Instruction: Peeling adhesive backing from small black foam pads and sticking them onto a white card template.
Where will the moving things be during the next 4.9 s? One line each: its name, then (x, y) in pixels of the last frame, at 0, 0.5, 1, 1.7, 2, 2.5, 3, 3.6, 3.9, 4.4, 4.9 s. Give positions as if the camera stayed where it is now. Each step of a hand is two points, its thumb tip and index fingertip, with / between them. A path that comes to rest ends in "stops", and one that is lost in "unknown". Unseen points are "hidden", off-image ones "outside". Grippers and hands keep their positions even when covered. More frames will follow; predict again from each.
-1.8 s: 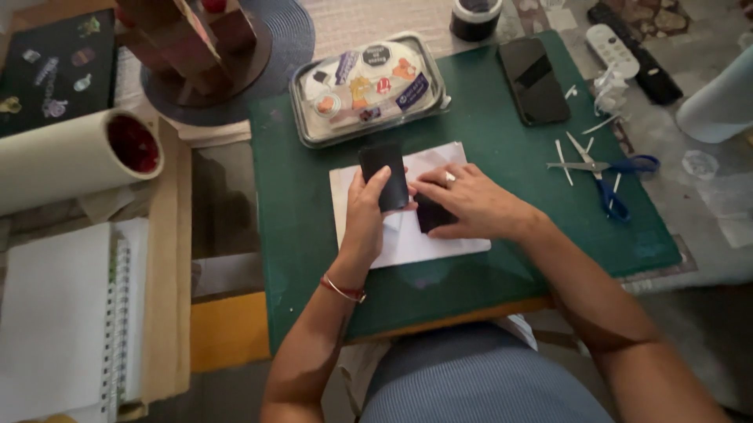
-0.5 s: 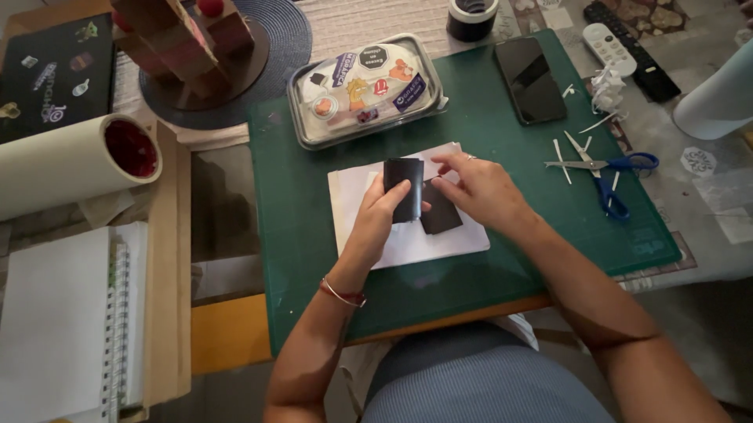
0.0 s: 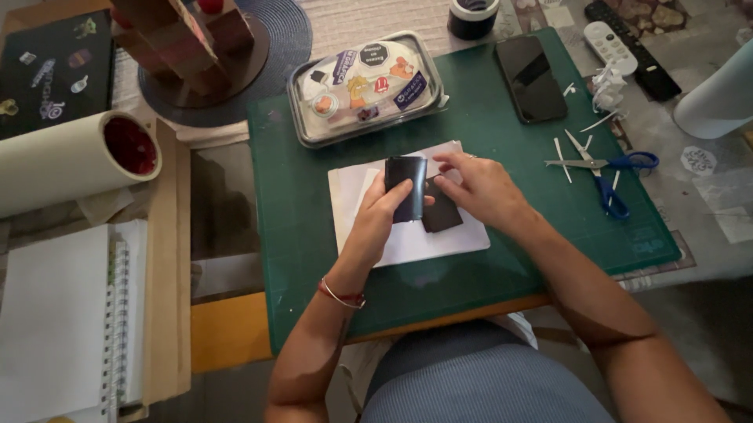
stack of thin black pads: (406, 188) (403, 186) (399, 182) (400, 183) (403, 184) (400, 185) (379, 179) (381, 179) (386, 181) (404, 183) (394, 186)
thin black pad: hidden hidden hidden hidden hidden (428, 177) (433, 201) (435, 205) (435, 205) (435, 205) hidden
thin black pad: hidden hidden hidden hidden hidden hidden hidden hidden hidden (421, 183) (440, 175)
left hand: (408, 178)/(413, 172) (408, 176)/(414, 168) (401, 174)/(406, 169) (406, 174)/(408, 169) (412, 177)/(411, 169) (422, 183)/(412, 174) (384, 164)/(387, 163) (380, 161)/(387, 160) (388, 171)/(390, 161) (418, 185)/(410, 170) (411, 175)/(405, 169)
right hand: (439, 180)/(433, 158) (440, 179)/(432, 155) (450, 171)/(450, 139) (448, 166)/(450, 134) (457, 146)/(458, 116) (440, 163)/(438, 161) (432, 186)/(430, 174) (435, 236)/(416, 185) (433, 236)/(415, 187) (425, 188)/(435, 184) (448, 159)/(446, 143)

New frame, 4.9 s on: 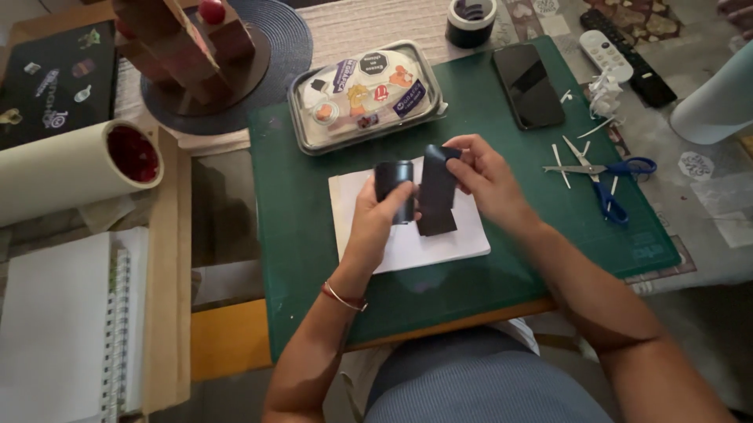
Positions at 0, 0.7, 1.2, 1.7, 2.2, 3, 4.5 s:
thin black pad: (439, 180) (433, 210) (433, 208) (433, 208) hidden hidden hidden
thin black pad: hidden hidden hidden (407, 187) (436, 182) (435, 218) hidden
left hand: (410, 180)/(405, 174) (394, 175)/(396, 169) (393, 175)/(396, 170) (408, 180)/(403, 172) (390, 169)/(395, 174) (417, 185)/(408, 179) (389, 172)/(394, 170)
right hand: (447, 164)/(445, 149) (433, 202)/(431, 178) (434, 241)/(417, 185) (423, 223)/(416, 173) (445, 166)/(438, 152) (425, 188)/(431, 186) (432, 244)/(414, 186)

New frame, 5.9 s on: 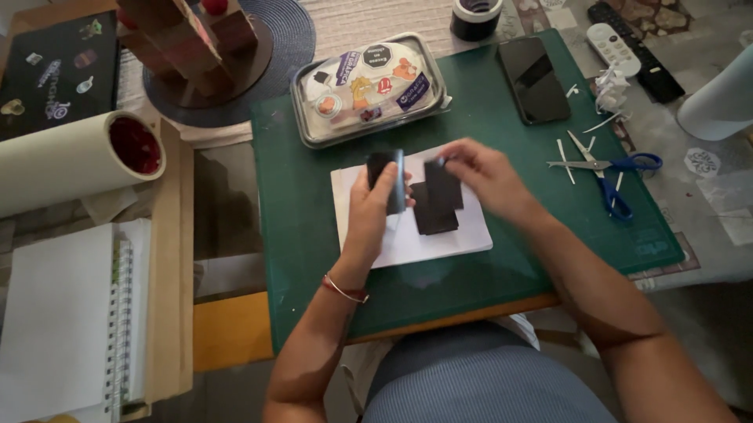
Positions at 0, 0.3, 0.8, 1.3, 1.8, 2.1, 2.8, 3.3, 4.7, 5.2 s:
stack of thin black pads: (386, 181) (388, 182) (386, 180) (399, 186) (379, 180) (387, 182) (389, 184) (390, 183) (412, 192) (407, 193)
thin black pad: (444, 184) (435, 209) (434, 206) (434, 206) hidden hidden hidden hidden hidden hidden
thin black pad: hidden hidden hidden (417, 185) (444, 192) (438, 209) stops
left hand: (395, 164)/(399, 168) (389, 163)/(398, 166) (385, 162)/(397, 165) (421, 181)/(412, 173) (383, 164)/(389, 155) (392, 167)/(397, 162) (399, 170)/(399, 165) (400, 171)/(398, 165) (422, 179)/(426, 179) (423, 181)/(416, 175)
right hand: (445, 166)/(439, 153) (431, 197)/(434, 182) (435, 237)/(421, 186) (432, 188)/(432, 174) (440, 176)/(433, 156) (438, 196)/(438, 179) (438, 240)/(423, 186) (446, 236)/(431, 180) (433, 176)/(440, 176) (430, 188)/(433, 183)

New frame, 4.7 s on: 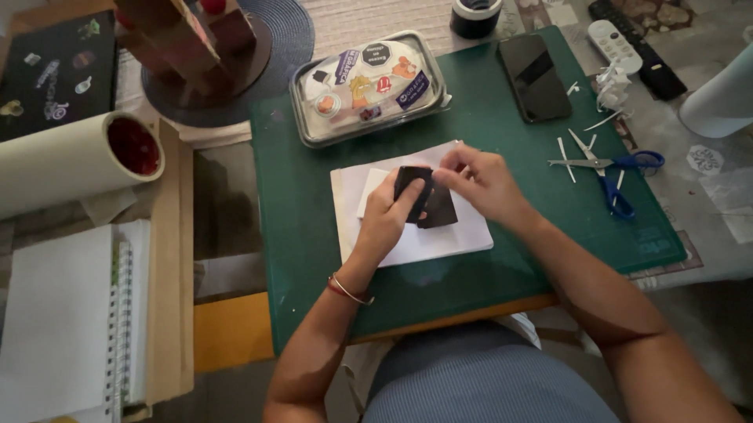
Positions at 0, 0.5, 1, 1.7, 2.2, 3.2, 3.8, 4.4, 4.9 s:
stack of thin black pads: (412, 192) (407, 193) (386, 180) (385, 181) (385, 181) (407, 189) (381, 179) (386, 181) (389, 182)
thin black pad: hidden (415, 194) (450, 176) (435, 208) (435, 208) (435, 208) hidden hidden hidden
thin black pad: hidden hidden hidden hidden hidden (426, 192) (436, 198) (436, 207) (436, 207)
left hand: (422, 178)/(426, 179) (423, 180)/(415, 175) (404, 170)/(400, 167) (393, 167)/(398, 160) (394, 167)/(399, 163) (431, 187)/(420, 180) (382, 161)/(392, 161) (393, 165)/(398, 163) (400, 170)/(401, 167)
right hand: (433, 175)/(440, 176) (429, 188)/(432, 182) (454, 154)/(447, 146) (438, 229)/(424, 180) (432, 238)/(414, 182) (435, 180)/(436, 183) (441, 176)/(433, 167) (424, 236)/(418, 179) (427, 238)/(420, 176)

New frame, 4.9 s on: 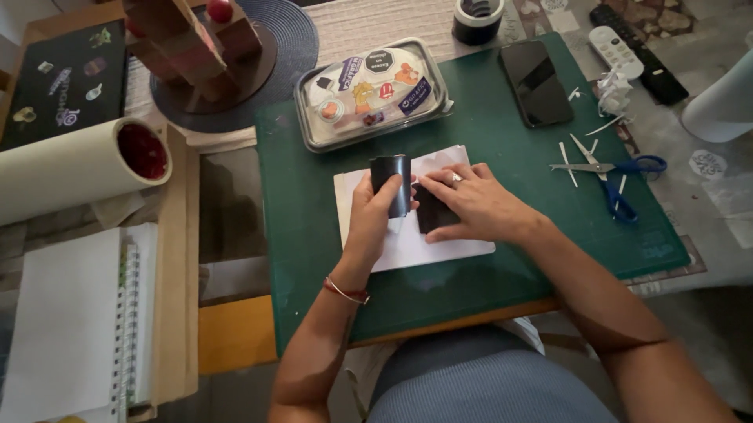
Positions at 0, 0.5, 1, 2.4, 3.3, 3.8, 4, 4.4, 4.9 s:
stack of thin black pads: (391, 186) (408, 192) (388, 186) (402, 190) (391, 186) (390, 187) (391, 186) (395, 187) (398, 186)
thin black pad: hidden (425, 197) (437, 199) (437, 209) hidden hidden hidden hidden hidden
left hand: (402, 174)/(403, 170) (429, 189)/(421, 185) (391, 167)/(401, 170) (410, 175)/(413, 176) (390, 168)/(403, 170) (389, 168)/(404, 170) (390, 168)/(403, 171) (401, 173)/(408, 171) (406, 175)/(406, 172)
right hand: (429, 241)/(421, 179) (432, 190)/(439, 186) (444, 185)/(434, 169) (427, 199)/(427, 173) (438, 189)/(439, 179) (440, 243)/(427, 188) (438, 238)/(421, 185) stops

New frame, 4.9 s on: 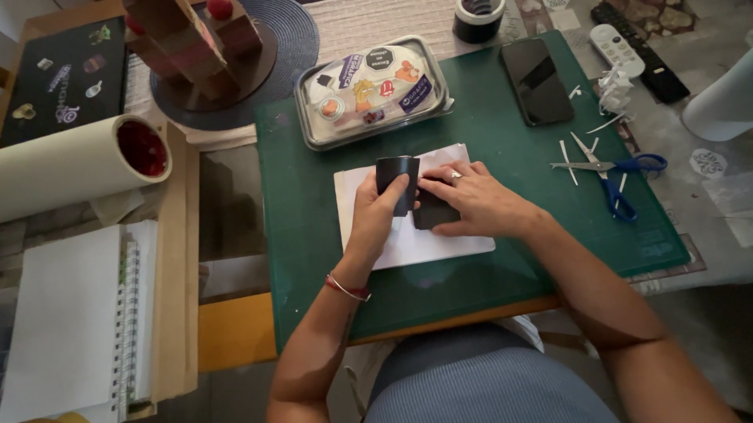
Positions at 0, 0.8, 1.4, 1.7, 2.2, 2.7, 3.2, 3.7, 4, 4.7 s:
thin black pad: hidden hidden hidden hidden hidden (430, 185) (432, 200) stops
left hand: (406, 173)/(407, 171) (411, 178)/(413, 176) (413, 178)/(415, 178) (414, 178)/(415, 179) (421, 182)/(419, 181) (427, 183)/(423, 183) (389, 163)/(402, 167) (391, 164)/(403, 168) (392, 165)/(403, 168) (413, 178)/(411, 172)
right hand: (435, 235)/(421, 186) (444, 192)/(441, 166) (433, 201)/(427, 177) (431, 202)/(426, 175) (435, 182)/(436, 180) (441, 175)/(447, 161) (449, 187)/(434, 172) (436, 240)/(419, 182) (428, 237)/(417, 179) (427, 198)/(421, 170)

